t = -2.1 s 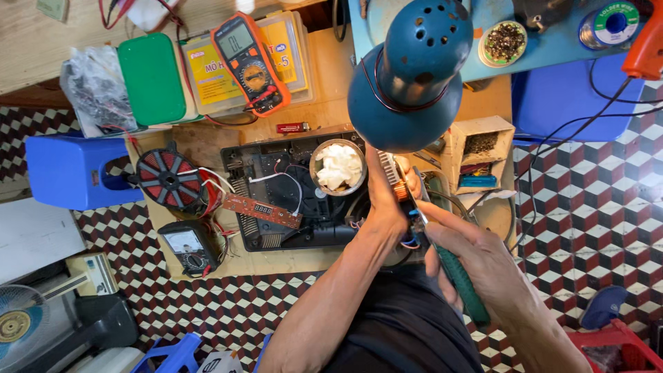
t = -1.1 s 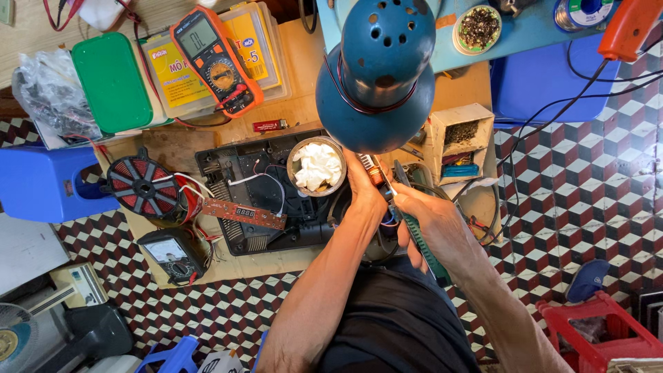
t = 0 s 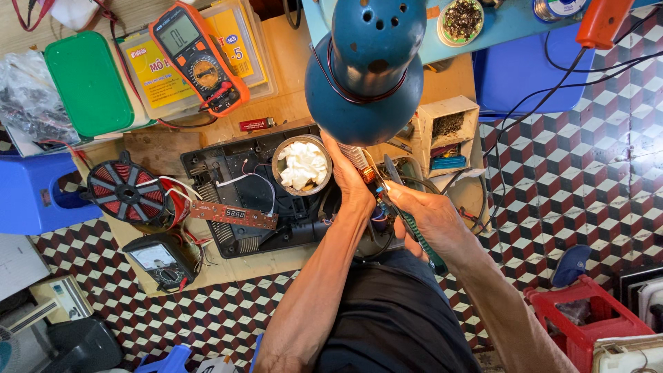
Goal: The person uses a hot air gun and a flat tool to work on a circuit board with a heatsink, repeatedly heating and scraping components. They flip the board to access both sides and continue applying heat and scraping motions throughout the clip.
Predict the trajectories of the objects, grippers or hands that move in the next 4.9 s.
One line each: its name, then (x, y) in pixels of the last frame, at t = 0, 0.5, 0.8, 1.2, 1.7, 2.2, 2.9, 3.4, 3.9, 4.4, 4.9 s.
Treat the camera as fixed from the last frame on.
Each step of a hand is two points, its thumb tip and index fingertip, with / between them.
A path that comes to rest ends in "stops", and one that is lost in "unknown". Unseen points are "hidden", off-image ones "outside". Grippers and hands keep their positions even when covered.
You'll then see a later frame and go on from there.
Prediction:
circuit board with heatsink: (367, 176) (370, 178) (381, 173) (394, 175) (390, 175) (387, 176) (390, 174) (390, 174) (394, 169) (387, 162) (376, 178)
green utility knife: (413, 228) (415, 230) (428, 222) (448, 220) (446, 218) (460, 225) (453, 200) (441, 204) (441, 199) (446, 196) outside
left hand: (323, 133)/(350, 132) (327, 132)/(358, 127) (354, 130)/(378, 137) (381, 142)/(396, 149) (382, 150)/(395, 156) (380, 152)/(390, 158) (383, 151)/(392, 160) (384, 151)/(393, 157) (387, 148)/(383, 146) (380, 137)/(381, 138) (360, 150)/(376, 144)
right hand: (398, 191)/(384, 184) (400, 192)/(383, 188) (415, 185)/(406, 211) (438, 187)/(419, 201) (435, 186)/(421, 209) (450, 205)/(435, 206) (432, 202)/(428, 187) (416, 201)/(415, 173) (418, 195)/(417, 172) (427, 195)/(430, 175) outside

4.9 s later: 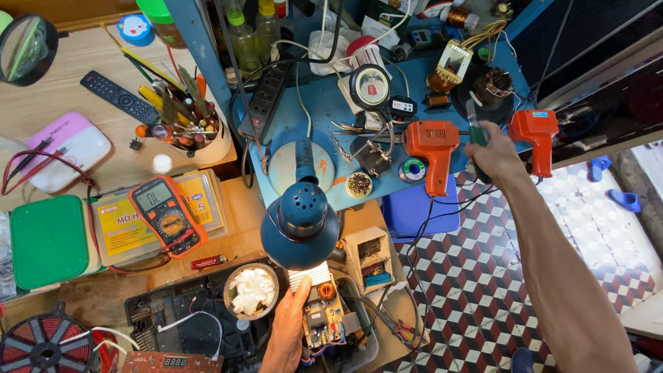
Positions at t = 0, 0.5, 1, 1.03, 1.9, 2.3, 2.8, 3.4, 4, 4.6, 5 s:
circuit board with heatsink: (319, 306) (279, 319) (242, 323) (243, 323) (253, 313) (258, 314) (259, 313) (246, 314) (216, 328) (233, 318) (225, 323)
green utility knife: (478, 141) (450, 88) hidden hidden hidden hidden hidden hidden hidden hidden hidden
orange-handled utility knife: hidden (351, 309) (346, 308) (346, 308) (320, 329) (315, 327) (313, 332) (313, 329) outside (283, 372) outside
left hand: (304, 282)/(316, 277) (257, 316)/(281, 302) (217, 316)/(238, 300) (218, 314)/(239, 299) (235, 291)/(257, 284) (241, 293)/(262, 285) (244, 293)/(266, 283) (216, 292)/(243, 275) (172, 330)/(197, 271) (190, 312)/(204, 293) (186, 318)/(205, 295)
right hand: (468, 151)/(480, 129) (458, 99)/(457, 67) (346, 312)/(358, 306) (346, 315)/(359, 308) (331, 329)/(324, 325) (321, 324)/(316, 322) (311, 325)/(307, 325) (324, 341)/(325, 321) outside/(293, 349) outside/(286, 350) outside/(283, 366)

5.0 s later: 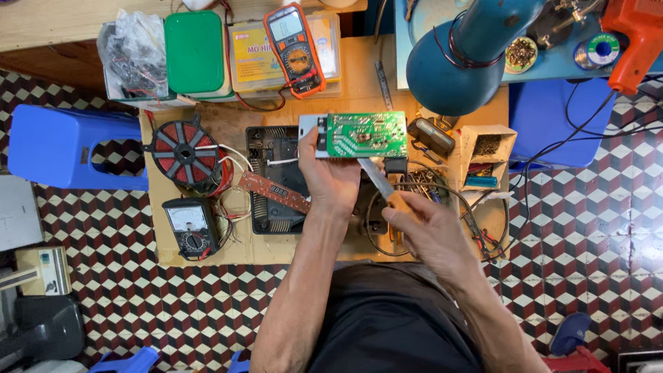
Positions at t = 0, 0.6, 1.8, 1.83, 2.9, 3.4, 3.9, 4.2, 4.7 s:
circuit board with heatsink: (354, 136) (372, 132) (367, 141) (367, 141) (371, 134) stops
orange-handled utility knife: (394, 199) (405, 191) (391, 194) (391, 195) (381, 203) stops
orange soldering gun: (638, 26) (638, 26) (638, 26) (638, 26) (638, 26) (638, 26) outside outside (540, 173)
left hand: (315, 128)/(333, 116) (336, 137)/(346, 133) (342, 149)/(341, 166) (342, 149)/(341, 166) (378, 180)/(387, 189) (373, 177)/(381, 184) stops
right hand: (388, 212)/(384, 201) (398, 200)/(396, 190) (394, 199)/(387, 194) (394, 199)/(388, 194) (517, 227)/(512, 228) (612, 63)/(659, 53) (620, 56)/(644, 41) (592, 140)/(596, 127) (497, 178)/(500, 182)

